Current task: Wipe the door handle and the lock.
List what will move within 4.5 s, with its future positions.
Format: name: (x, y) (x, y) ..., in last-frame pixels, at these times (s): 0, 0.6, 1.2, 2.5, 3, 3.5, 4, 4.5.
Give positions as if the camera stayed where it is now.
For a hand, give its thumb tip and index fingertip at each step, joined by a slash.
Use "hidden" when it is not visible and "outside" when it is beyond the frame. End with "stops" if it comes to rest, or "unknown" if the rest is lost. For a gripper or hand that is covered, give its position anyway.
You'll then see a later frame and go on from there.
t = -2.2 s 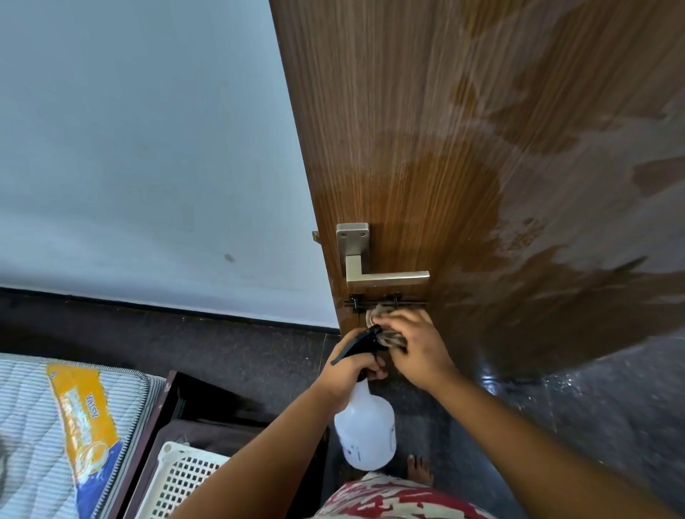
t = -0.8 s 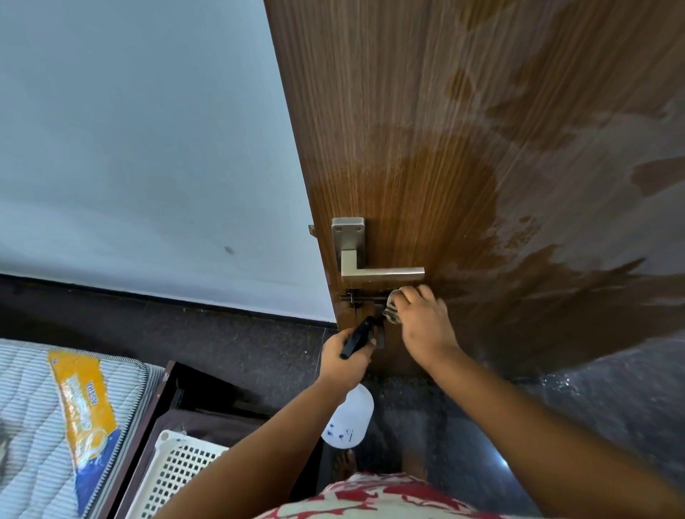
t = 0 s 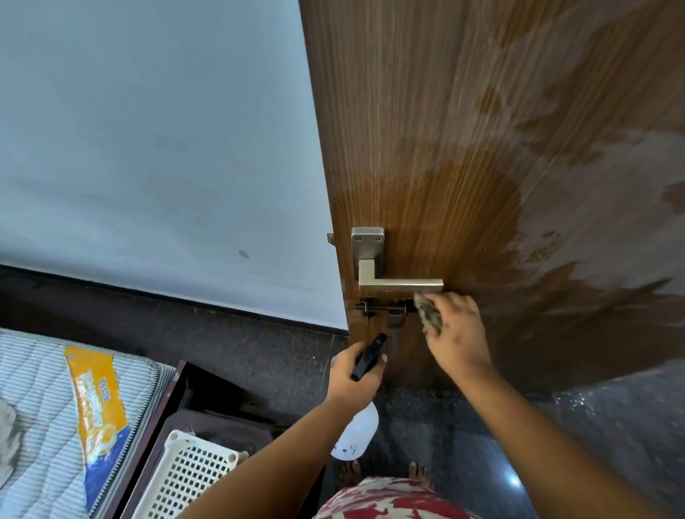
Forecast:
white spray bottle with black trigger: (358, 417) (355, 429) (328, 391) (338, 415) (350, 420) (335, 422) (297, 441) (275, 425)
brown checked cloth: (428, 311) (370, 315) (420, 356) (382, 330) (334, 315) (412, 371) (340, 359) (328, 320)
dark metal sliding bolt: (396, 307) (366, 307) (395, 308) (351, 306) (403, 307) (381, 306) stops
left hand: (383, 355)/(382, 358) (379, 368)/(386, 360) (355, 324)/(350, 328) (367, 354)/(366, 357) (365, 363)/(367, 364) (370, 360)/(367, 353) (324, 365)/(319, 370) (301, 352)/(297, 358)
right hand: (433, 328)/(426, 299) (381, 317)/(369, 307) (408, 340)/(414, 319) (371, 323)/(367, 296) (340, 314)/(335, 307) (411, 346)/(414, 339) (350, 359)/(336, 350) (333, 325)/(329, 312)

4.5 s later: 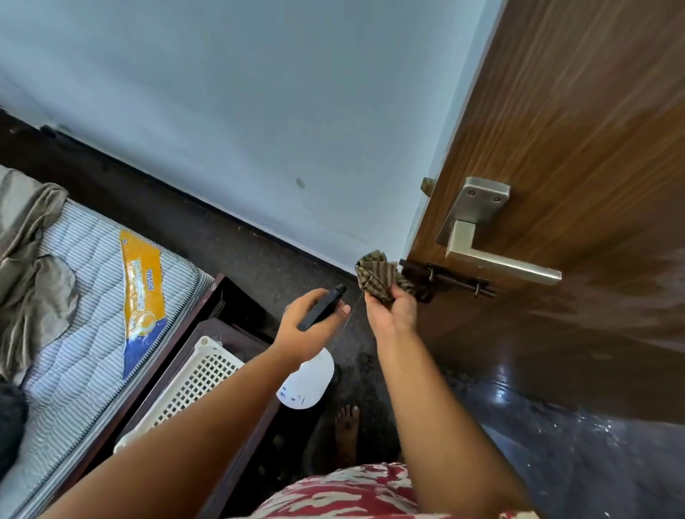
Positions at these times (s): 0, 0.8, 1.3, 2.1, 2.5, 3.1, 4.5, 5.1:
white spray bottle with black trigger: (307, 370) (335, 358) (382, 369) (383, 381) (383, 372) (372, 370) (366, 362) (358, 368)
brown checked cloth: (379, 277) (408, 307) (475, 344) (464, 334) (517, 340) (489, 305) (464, 338) (460, 356)
dark metal sliding bolt: (447, 278) (468, 285) (464, 284) (461, 285) (465, 285) (457, 284) (462, 285) (466, 285)
left hand: (349, 305)/(343, 310) (381, 301)/(377, 298) (449, 333)/(444, 286) (450, 351)/(444, 291) (447, 343)/(447, 305) (439, 342)/(443, 303) (439, 335)/(439, 293) (407, 313)/(400, 313)
right hand: (383, 284)/(382, 269) (417, 306)/(405, 291) (492, 345)/(479, 331) (444, 303)/(439, 307) (531, 318)/(529, 314) (489, 320)/(491, 293) (459, 311)/(442, 313) (439, 339)/(474, 336)

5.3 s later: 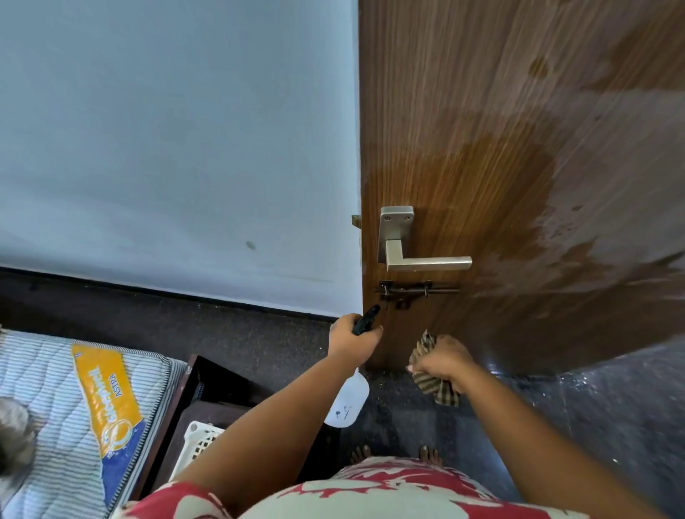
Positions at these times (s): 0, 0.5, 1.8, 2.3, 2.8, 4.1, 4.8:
white spray bottle with black trigger: (349, 391) (332, 392) (329, 386) (313, 391) (306, 397) (353, 356) (333, 328)
brown checked cloth: (431, 369) (389, 321) (385, 343) (382, 306) (390, 313) (498, 303) (459, 305)
brown wooden door: (519, 184) (519, 184) (519, 184) (519, 184) (519, 184) (519, 184) (565, 145)
silver lever door handle: (426, 263) (426, 263) (426, 263) (426, 263) (426, 263) (426, 263) (408, 268)
left hand: (381, 327)/(373, 328) (365, 333)/(361, 335) (362, 322)/(356, 323) (346, 326)/(340, 325) (341, 332)/(335, 334) (383, 289)/(379, 282) (354, 261)/(347, 260)
right hand: (407, 368)/(438, 345) (390, 308)/(389, 311) (395, 331)/(379, 331) (390, 298)/(377, 289) (394, 307)/(383, 298) (492, 262)/(503, 262) (397, 276)/(421, 274)

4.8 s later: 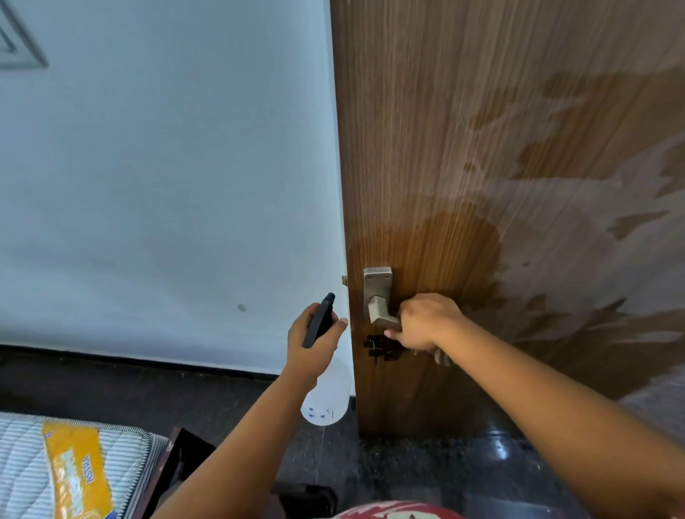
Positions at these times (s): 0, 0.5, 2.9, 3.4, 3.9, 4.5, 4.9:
white spray bottle with black trigger: (325, 383) (326, 371) outside outside hidden outside outside
brown checked cloth: (441, 354) (436, 363) hidden outside outside hidden outside
brown wooden door: (508, 214) (512, 232) hidden hidden hidden outside outside
left hand: (343, 317)/(337, 316) (341, 303)/(335, 300) outside unknown

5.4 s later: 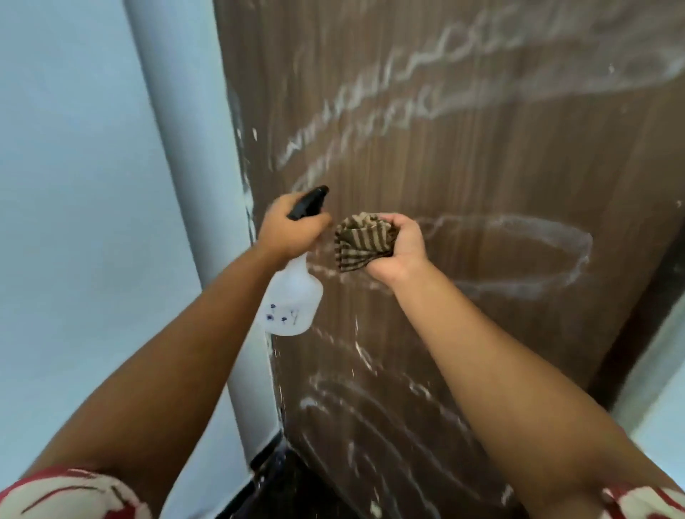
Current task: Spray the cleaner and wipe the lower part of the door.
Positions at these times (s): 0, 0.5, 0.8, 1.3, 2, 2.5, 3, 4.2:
white spray bottle with black trigger: (292, 287) (191, 18) outside outside outside outside outside outside
brown checked cloth: (363, 241) outside outside outside outside outside outside outside
left hand: (323, 222)/(323, 219) outside outside outside outside outside outside outside
right hand: (376, 221)/(365, 219) outside outside outside outside outside outside outside

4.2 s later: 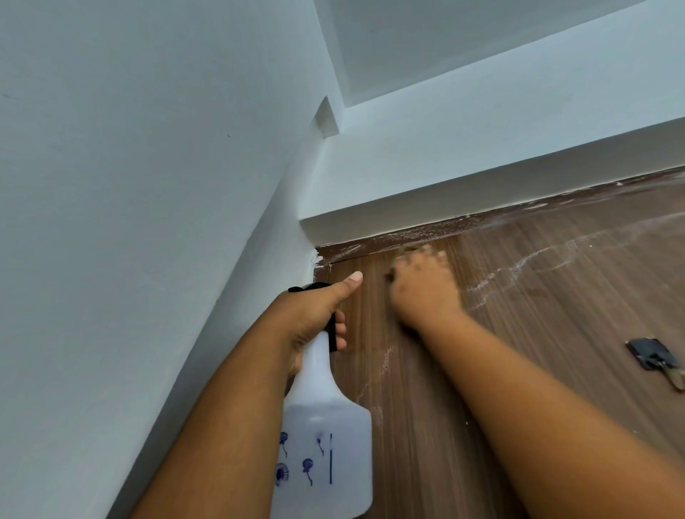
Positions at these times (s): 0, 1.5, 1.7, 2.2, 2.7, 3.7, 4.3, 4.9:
white spray bottle with black trigger: (321, 428) (290, 449) (293, 446) (313, 444) (374, 436) (476, 315) (452, 373) (451, 372)
brown checked cloth: (396, 272) (398, 375) (353, 321) (398, 398) (539, 254) (604, 239) (555, 239) (559, 225)
left hand: (362, 270)/(350, 304) (340, 292)/(330, 323) (345, 304)/(334, 327) (370, 298)/(364, 326) (427, 269)/(415, 303) (518, 184)/(501, 225) (453, 241)/(475, 288) (427, 247)/(455, 290)
right hand: (403, 271)/(407, 257) (315, 370)/(316, 368) (357, 335)/(358, 333) (327, 373)/(325, 344) (528, 278)/(529, 264) (609, 243)/(605, 247) (558, 239)/(554, 232) (562, 245)/(568, 222)

